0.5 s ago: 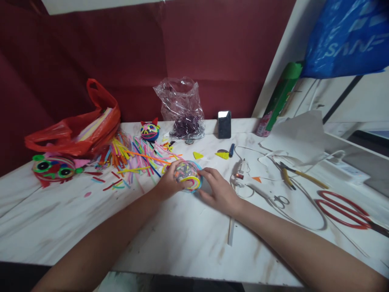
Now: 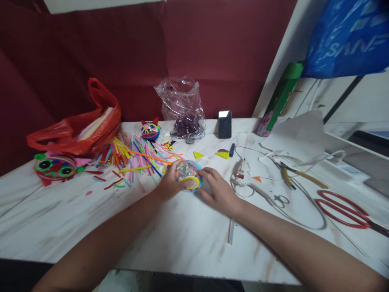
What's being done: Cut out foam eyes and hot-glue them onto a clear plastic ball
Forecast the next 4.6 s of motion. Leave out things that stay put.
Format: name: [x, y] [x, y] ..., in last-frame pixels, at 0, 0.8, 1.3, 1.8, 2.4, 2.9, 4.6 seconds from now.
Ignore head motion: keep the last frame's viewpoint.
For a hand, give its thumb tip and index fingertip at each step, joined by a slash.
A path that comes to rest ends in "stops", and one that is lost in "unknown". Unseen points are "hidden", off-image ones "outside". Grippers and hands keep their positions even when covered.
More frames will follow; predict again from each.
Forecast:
white hot glue gun: [239, 176] [239, 176] [240, 175] [254, 169] [236, 198] [235, 204] [236, 201]
left hand: [194, 182]/[183, 161] [192, 191]/[188, 162] [192, 192]/[189, 163] [192, 190]/[189, 162] [193, 193]/[192, 163] [193, 194]/[193, 163] [195, 196]/[197, 165]
right hand: [200, 190]/[197, 173] [220, 169]/[217, 162] [252, 184]/[249, 179] [256, 180]/[255, 175] [234, 201]/[227, 199] [233, 207]/[226, 201] [235, 202]/[229, 202]

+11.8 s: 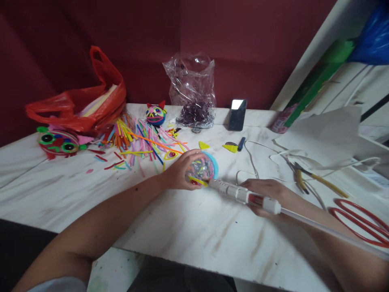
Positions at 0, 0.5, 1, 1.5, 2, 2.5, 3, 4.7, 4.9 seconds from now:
white hot glue gun: [248, 196] [248, 196] [247, 196] [248, 197] [245, 196] [245, 197] hidden [255, 170] [255, 167]
left hand: [199, 187]/[205, 156] [199, 187]/[204, 156] [199, 187]/[203, 155] [199, 187]/[204, 155] [199, 187]/[204, 155] [199, 187]/[204, 155] [199, 187]/[204, 155] [200, 179]/[194, 149] [200, 179]/[194, 149]

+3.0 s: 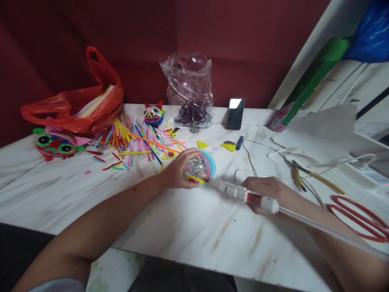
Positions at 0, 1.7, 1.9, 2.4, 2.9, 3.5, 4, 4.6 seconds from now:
clear plastic ball with yellow foam eye: [199, 167] [196, 164] [196, 163] [195, 164] [196, 165] [200, 161] stops
left hand: [197, 186]/[202, 154] [198, 178]/[192, 149] [199, 179]/[192, 148] [197, 169]/[192, 150] [189, 158]/[192, 149] [188, 158]/[189, 149] [192, 165]/[189, 149] [192, 165]/[190, 149]

